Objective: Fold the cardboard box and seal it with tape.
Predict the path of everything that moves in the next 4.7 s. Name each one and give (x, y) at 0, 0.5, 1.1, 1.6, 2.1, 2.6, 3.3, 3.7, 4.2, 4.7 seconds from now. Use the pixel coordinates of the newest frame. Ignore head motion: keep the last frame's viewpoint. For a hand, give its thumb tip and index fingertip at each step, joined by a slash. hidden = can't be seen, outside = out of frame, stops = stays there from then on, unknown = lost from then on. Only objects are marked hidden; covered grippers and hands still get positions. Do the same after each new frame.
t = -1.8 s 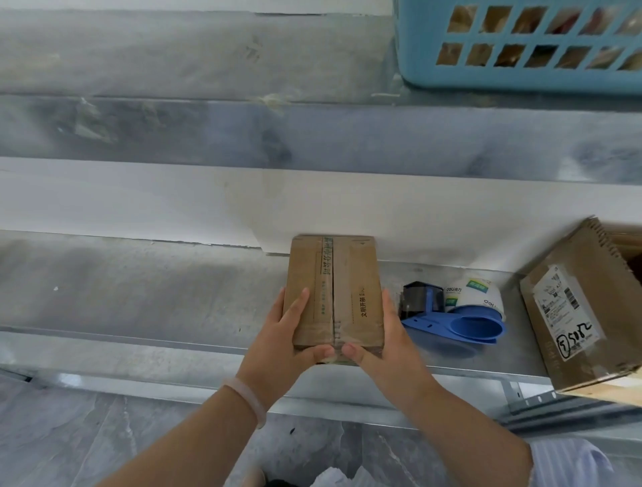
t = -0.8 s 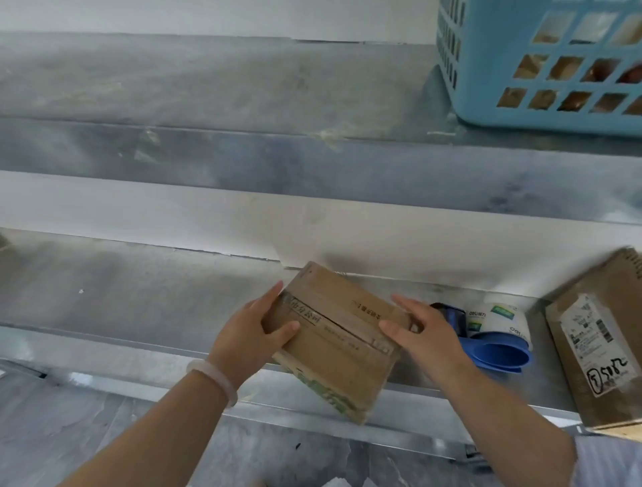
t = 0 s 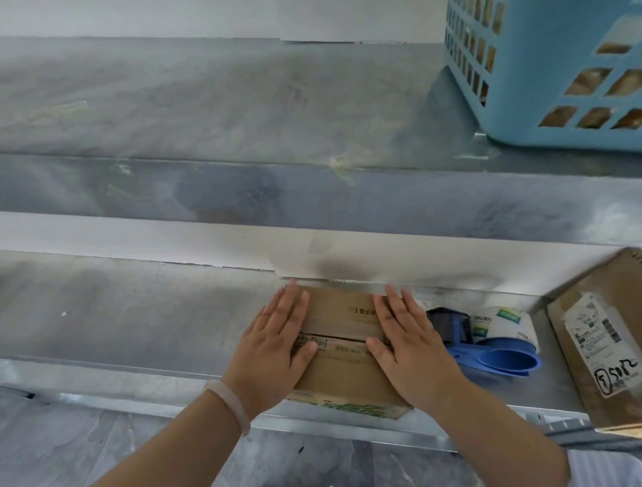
small cardboard box with green print: (343, 349) (343, 346) (345, 339) (301, 350) (28, 371) outside outside outside outside outside
left hand: (315, 337)/(304, 290) (327, 356)/(333, 323) (309, 322)/(289, 285) (253, 366)/(236, 328) outside outside outside outside outside outside
right hand: (367, 332)/(379, 285) (352, 324)/(381, 281) (392, 332)/(407, 303) (363, 327)/(362, 302) (136, 325)/(137, 292) outside outside outside outside outside

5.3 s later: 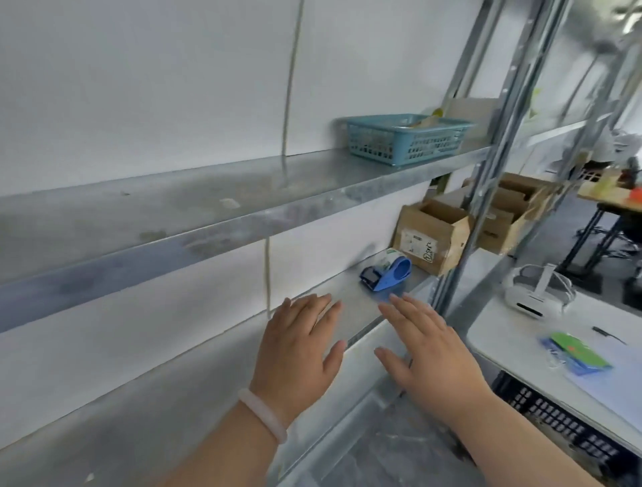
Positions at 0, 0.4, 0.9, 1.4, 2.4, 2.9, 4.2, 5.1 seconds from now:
cardboard box with white shipping label: (431, 236) (431, 236) (431, 236) (444, 218) (483, 214) (455, 224) (353, 279) (360, 276)
left hand: (340, 340)/(337, 305) (446, 297)/(440, 264) (449, 243)/(445, 226) (442, 247)/(437, 231) (454, 228)/(423, 203) (447, 236)/(428, 214) (337, 294)/(296, 256) (350, 276)/(331, 269)
right hand: (378, 344)/(380, 301) (481, 302)/(483, 276) (475, 240)/(483, 221) (459, 218)/(457, 214) (527, 210)/(528, 207) (484, 214)/(479, 207) (369, 277)/(363, 224) (380, 268)/(361, 256)

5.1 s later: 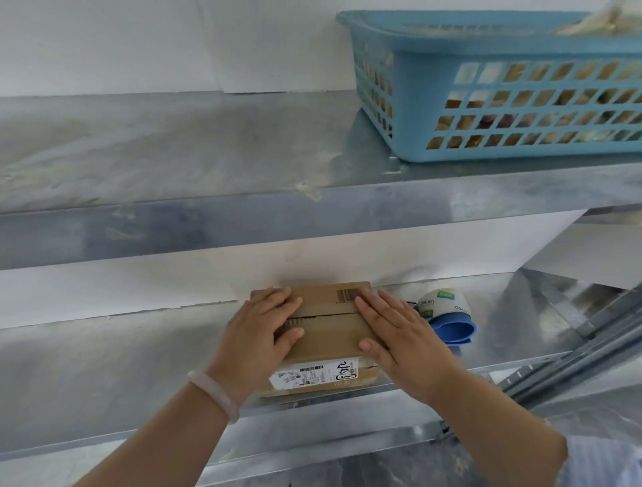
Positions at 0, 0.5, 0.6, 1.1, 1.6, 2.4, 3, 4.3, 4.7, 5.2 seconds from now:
cardboard box with white shipping label: (319, 336) (325, 332) (326, 333) (345, 333) (343, 336) (343, 336) (341, 339) (345, 360) stops
blue tape dispenser: (443, 317) (443, 317) (441, 317) (497, 300) (583, 283) (615, 289) (472, 281) (356, 309) (362, 305) (374, 297)
left hand: (303, 328)/(298, 296) (292, 327)/(299, 299) (292, 328)/(298, 300) (322, 312)/(312, 295) (525, 317)/(517, 314) (449, 310)/(448, 313) (299, 328)/(299, 308) (278, 300)/(290, 292) (274, 297)/(287, 298) (281, 297)/(289, 303)
right hand: (362, 338)/(357, 296) (459, 338)/(451, 286) (455, 339)/(450, 295) (486, 344)/(507, 312) (515, 348)/(540, 309) (570, 288)/(501, 277) (492, 272)/(430, 245) (365, 292)/(342, 264) (366, 291)/(343, 263) (370, 279)/(344, 257)

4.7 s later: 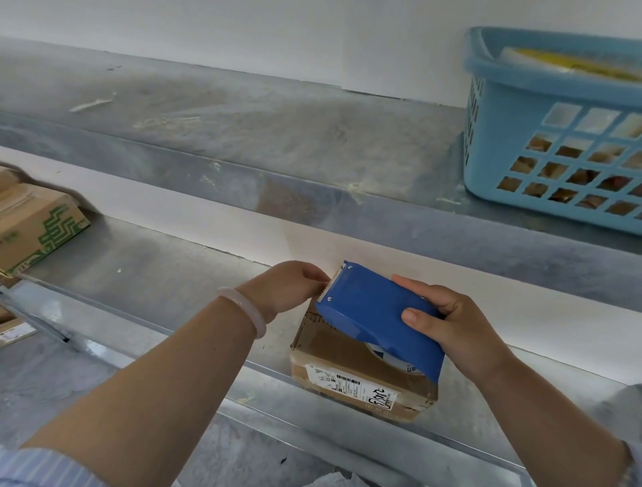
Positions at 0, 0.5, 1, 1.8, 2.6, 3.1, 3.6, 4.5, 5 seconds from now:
cardboard box with white shipping label: (356, 372) (356, 372) (356, 372) (356, 372) (363, 365) (363, 366) (378, 360) (389, 362) (367, 341)
blue tape dispenser: (381, 321) (395, 319) (401, 325) (409, 326) (402, 328) (426, 334) (462, 357) (526, 400) (495, 400)
left hand: (321, 284)/(333, 290) (328, 287)/(333, 295) (307, 283)/(314, 291) (285, 301)/(291, 306) (312, 279)/(308, 266) (325, 289)/(322, 274) (336, 288)/(336, 261) (358, 303)/(358, 273) (410, 327)/(397, 284)
right hand: (404, 315)/(393, 279) (414, 305)/(397, 274) (409, 314)/(390, 281) (417, 317)/(395, 283) (399, 313)/(394, 293) (431, 321)/(403, 292) (451, 342)/(438, 312) (519, 389)/(507, 352) (488, 393)/(481, 355)

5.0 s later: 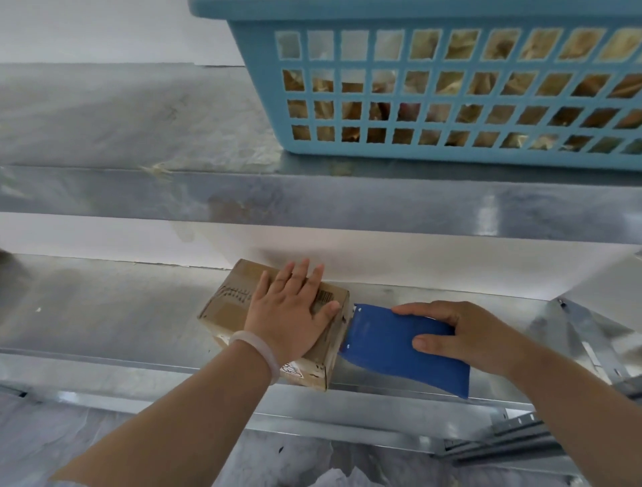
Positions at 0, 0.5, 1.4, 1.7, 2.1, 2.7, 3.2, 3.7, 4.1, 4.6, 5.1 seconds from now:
cardboard box with white shipping label: (276, 321) (280, 321) (269, 317) (268, 318) (273, 309) (264, 318) (283, 331) (288, 323) (292, 326) (316, 330) (311, 330)
blue tape dispenser: (405, 346) (405, 355) (424, 334) (421, 346) (438, 326) (424, 324) (436, 332) (436, 332) (436, 332) (436, 332) (438, 327)
left hand: (334, 296)/(319, 257) (334, 296)/(322, 257) (356, 314)/(354, 289) (349, 315)/(352, 278) (336, 325)/(357, 292) (273, 324)/(258, 277) (274, 292)/(237, 268) (240, 287)/(249, 285) (244, 286)/(260, 296) (307, 340)/(272, 286) (298, 350)/(282, 294)
right hand: (404, 341)/(394, 307) (394, 341)/(383, 311) (420, 326)/(416, 288) (423, 346)/(429, 298) (434, 327)/(440, 292) (422, 350)/(436, 310) (306, 295)/(364, 272) (338, 294)/(363, 272) (342, 297)/(362, 278) (342, 338)/(370, 330) (428, 355)/(450, 314)

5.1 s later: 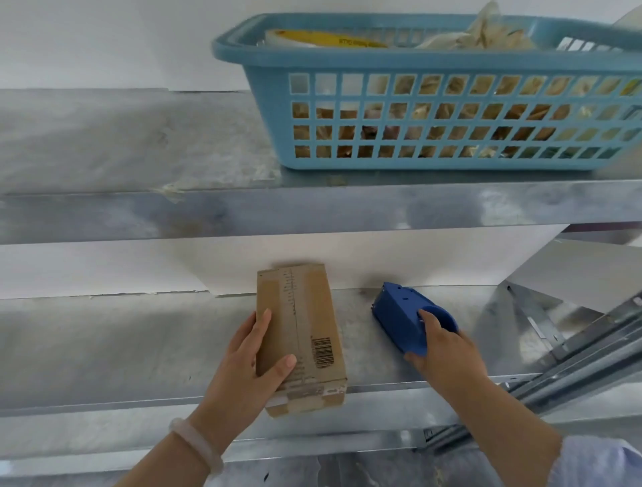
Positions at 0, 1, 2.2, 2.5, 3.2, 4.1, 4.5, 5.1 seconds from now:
blue tape dispenser: (412, 319) (403, 335) (377, 349) (396, 364) (439, 380) (406, 369) (438, 364) (410, 371)
left hand: (292, 357)/(267, 306) (354, 296)/(366, 313) (302, 316)/(314, 329) (279, 337)/(289, 357) (233, 376)/(247, 397) (320, 341)/(318, 305) (319, 342)/(322, 314) (321, 340)/(321, 316)
right hand: (407, 346)/(421, 306) (425, 342)/(402, 300) (419, 371)/(379, 323) (448, 394)/(394, 341) (495, 417)/(428, 358) (417, 382)/(397, 353) (456, 381)/(429, 344) (399, 386)/(378, 354)

